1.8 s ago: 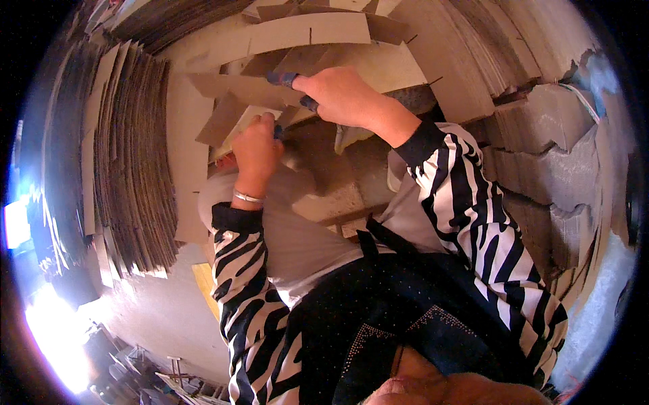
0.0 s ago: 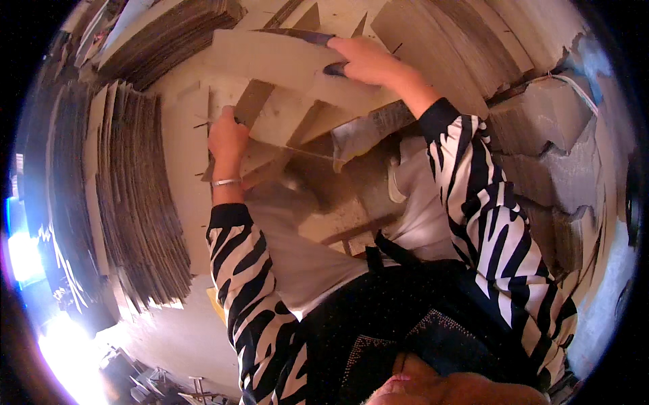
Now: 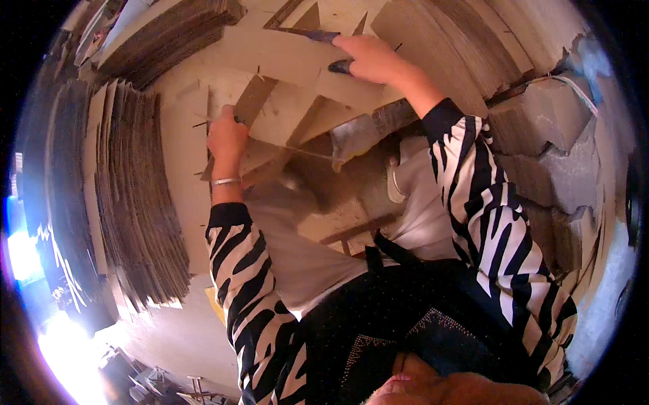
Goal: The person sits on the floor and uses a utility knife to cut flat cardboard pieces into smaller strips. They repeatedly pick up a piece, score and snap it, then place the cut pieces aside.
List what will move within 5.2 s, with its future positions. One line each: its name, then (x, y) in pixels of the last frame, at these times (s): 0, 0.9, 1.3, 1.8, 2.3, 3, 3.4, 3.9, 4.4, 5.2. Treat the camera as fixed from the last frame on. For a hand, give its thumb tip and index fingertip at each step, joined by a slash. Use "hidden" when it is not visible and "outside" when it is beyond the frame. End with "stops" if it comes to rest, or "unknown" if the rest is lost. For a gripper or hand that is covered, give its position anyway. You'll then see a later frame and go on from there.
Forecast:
cardboard divider grid: (289, 101) (294, 102) (303, 91) (309, 97) (52, 213) hidden hidden hidden hidden hidden
short slotted cardboard strip: (279, 147) (276, 144) (283, 131) hidden hidden hidden hidden hidden hidden hidden
short slotted cardboard strip: (302, 67) (295, 84) (314, 75) hidden hidden hidden hidden hidden hidden hidden
short slotted cardboard strip: hidden (448, 68) (448, 68) (448, 68) (421, 36) (271, 64) (263, 78) (257, 96) (290, 72) (260, 101)
long slotted cardboard strip: (188, 172) (188, 172) (188, 172) (188, 172) (188, 172) (190, 172) (214, 150) (279, 133) (300, 126) (296, 134)
long slotted cardboard strip: hidden hidden hidden hidden hidden hidden hidden (196, 173) (209, 179) (243, 154)
left hand: (236, 122)/(232, 113) (233, 118)/(230, 109) (213, 123)/(206, 111) (302, 135)/(281, 95) (69, 242)/(60, 223) (202, 150)/(187, 144) (221, 149)/(219, 140) (276, 119)/(284, 120) (245, 178)/(234, 164) (228, 129)/(236, 122)
right hand: (352, 65)/(339, 51) (340, 101)/(329, 92) (382, 54)/(373, 40) (373, 56)/(372, 50) (458, 74)/(458, 61) (347, 73)/(334, 62) (345, 99)/(333, 91) (327, 109)/(311, 99) (334, 100)/(320, 90) (330, 111)/(318, 106)

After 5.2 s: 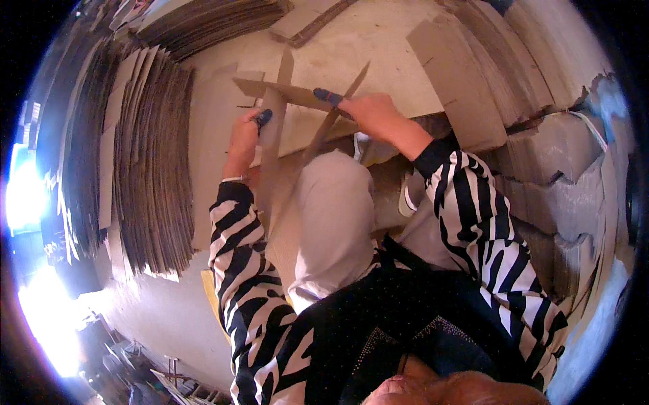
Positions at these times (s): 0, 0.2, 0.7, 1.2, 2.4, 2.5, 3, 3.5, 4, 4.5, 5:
short slotted cardboard strip: (296, 95) (331, 64) (353, 64) (351, 48) (339, 40) (340, 43) (346, 50) (352, 41) (351, 45) (350, 45) (357, 52)
long slotted cardboard strip: (322, 132) (333, 116) (337, 105) (302, 127) (332, 104) (330, 112) (337, 115) (345, 107) (337, 106) (335, 118) (331, 113)
long slotted cardboard strip: (270, 142) (289, 118) (303, 103) (278, 120) (274, 103) (275, 105) (287, 100) (295, 89) (293, 80) (287, 94) (285, 91)
short slotted cardboard strip: (458, 86) (458, 86) (458, 86) (304, 85) (290, 111) (289, 116) (298, 124) (312, 120) (305, 137) stops
short slotted cardboard strip: hidden hidden hidden (456, 89) (456, 89) (456, 89) (456, 89) (456, 89) (450, 58) (338, 65) (320, 69)
left hand: (262, 115)/(270, 111) (256, 123)/(259, 111) (257, 161)/(251, 148) (260, 141)/(258, 138) (296, 173)/(299, 158) (295, 172)/(296, 157) (261, 148)/(257, 140) (264, 128)/(258, 119) (274, 110)/(272, 107) (270, 110)/(267, 108) (269, 108)/(266, 106)
right hand: (356, 116)/(347, 110) (375, 88)/(365, 78) (473, 125)/(476, 113) (349, 113)/(346, 87) (354, 125)/(334, 111) (357, 133)/(335, 121) (367, 145)/(352, 139) (375, 134)/(368, 120) (475, 86)/(475, 73) (388, 86)/(384, 69) (374, 96)/(363, 86)

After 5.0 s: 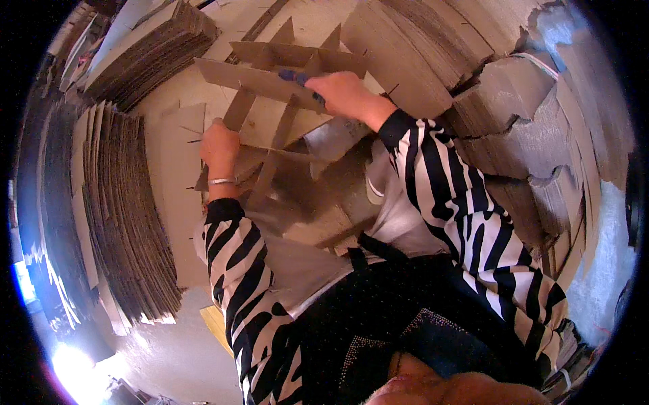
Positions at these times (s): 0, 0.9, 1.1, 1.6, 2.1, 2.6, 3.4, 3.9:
short slotted cardboard strip: (264, 83) (268, 91) (272, 92) (279, 98) hidden hidden hidden hidden
cardboard divider grid: hidden hidden hidden hidden (297, 94) (169, 114) hidden hidden
short slotted cardboard strip: (401, 63) (401, 63) (401, 63) (401, 63) (331, 53) (330, 34) (283, 90) (272, 92)
left hand: (224, 132)/(222, 130) (227, 131)/(222, 130) (230, 128)/(226, 126) (225, 133)/(221, 129) (302, 140)/(281, 133) (159, 185)/(148, 148) (141, 199)/(130, 184) (207, 169)/(197, 164)
right hand: (325, 98)/(312, 89) (328, 107)/(312, 99) (327, 109)/(313, 101) (427, 85)/(425, 70) (348, 70)/(351, 58) (364, 61)/(367, 42) (341, 102)/(329, 92) (330, 111)/(322, 106)

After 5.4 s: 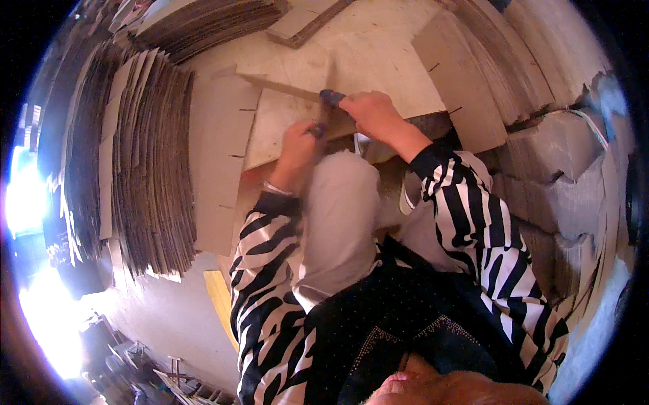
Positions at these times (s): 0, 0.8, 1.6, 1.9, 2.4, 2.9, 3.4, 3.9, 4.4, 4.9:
short slotted cardboard strip: (299, 93) (274, 96) (322, 66) (331, 68) (340, 29) (346, 30) (346, 42) (349, 41) (346, 42) (348, 34)
long slotted cardboard strip: (319, 137) (318, 125) (335, 107) (317, 129) (317, 129) (313, 114) (307, 125) (305, 124) (305, 124) (315, 114)
long slotted cardboard strip: (218, 157) (257, 140) (284, 101) (271, 134) (280, 107) (284, 106) (266, 123) (265, 123) (266, 126) (270, 95)
short slotted cardboard strip: (461, 83) (461, 83) (461, 83) (461, 83) (452, 41) (296, 78) (286, 109) stops
left hand: (320, 129)/(324, 132) (255, 153)/(252, 142) (277, 119)/(270, 103) (239, 189)/(230, 176) (266, 144)/(259, 130) (287, 142)/(283, 125) (274, 158)/(260, 142) (276, 151)/(274, 134) (274, 159)/(272, 142) (275, 131)/(258, 114)
right hand: (356, 114)/(345, 105) (346, 117)/(327, 108) (368, 79)/(354, 71) (391, 80)/(391, 62) (481, 100)/(478, 85) (332, 77)/(338, 62) (334, 107)/(329, 90) (334, 90)/(317, 78) (329, 103)/(314, 91) (345, 124)/(332, 115)

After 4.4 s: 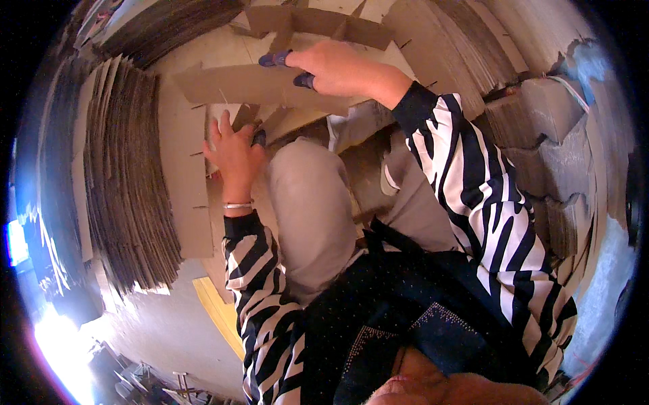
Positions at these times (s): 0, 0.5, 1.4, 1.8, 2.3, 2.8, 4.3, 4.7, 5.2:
short slotted cardboard strip: (319, 22) (321, 15) (327, 18) (336, 18) (333, 28) (328, 25) (330, 30) (324, 27) hidden
long slotted cardboard strip: (284, 106) (294, 94) (317, 93) (315, 84) (316, 81) (308, 99) (311, 94) (310, 92) hidden
long slotted cardboard strip: (243, 113) (245, 81) (258, 86) (258, 68) (268, 57) (262, 74) (261, 74) (259, 75) hidden
short slotted cardboard strip: (262, 86) (262, 85) (271, 97) (290, 98) (286, 120) (284, 119) (282, 117) (277, 114) hidden
short slotted cardboard strip: (431, 56) (431, 56) (431, 56) (431, 56) (436, 25) (317, 46) (296, 60) (306, 66) hidden
left hand: (254, 146)/(251, 129) (253, 117)/(234, 102) (237, 121)/(234, 115) (227, 110)/(220, 103) (249, 90)/(243, 78) (247, 94)/(242, 78) (247, 94)/(243, 89) (216, 96)/(207, 92) (247, 101)/(247, 77)
right hand: (308, 80)/(292, 70) (325, 102)/(311, 94) (342, 118)/(324, 110) (334, 107)/(327, 94) (462, 67)/(458, 49) (372, 60)/(362, 46) (347, 88)/(337, 77) (374, 47)/(371, 39) (344, 42)/(331, 42)

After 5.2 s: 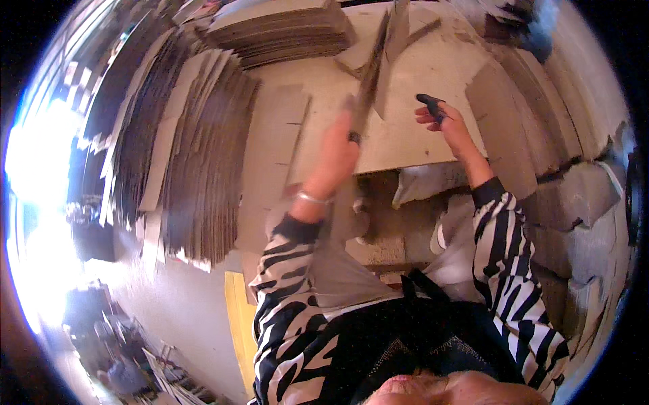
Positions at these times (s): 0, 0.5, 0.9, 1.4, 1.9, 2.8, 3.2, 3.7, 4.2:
cardboard divider grid: (367, 91) (172, 125) (174, 158) hidden hidden hidden hidden hidden hidden
bundle of flattened cardboard dividers: (188, 142) (188, 142) (188, 142) (206, 164) (233, 136) (294, 129) (188, 94) (128, 97) (137, 83)
left hand: (345, 139)/(350, 120) (173, 175)/(170, 161) (168, 242)/(147, 240) (183, 234)/(188, 225) (204, 253)/(210, 238) (284, 285)/(238, 272) (138, 252)/(123, 229) (84, 214)/(83, 193) (89, 243)/(82, 230)
right hand: (431, 109)/(420, 106) (423, 124)/(415, 120) (417, 127)/(410, 126) (405, 137)/(397, 133) (341, 153)/(330, 155) (352, 119)/(339, 125) (276, 20)/(267, 20) (191, 33)/(186, 36) (194, 63)/(191, 62)

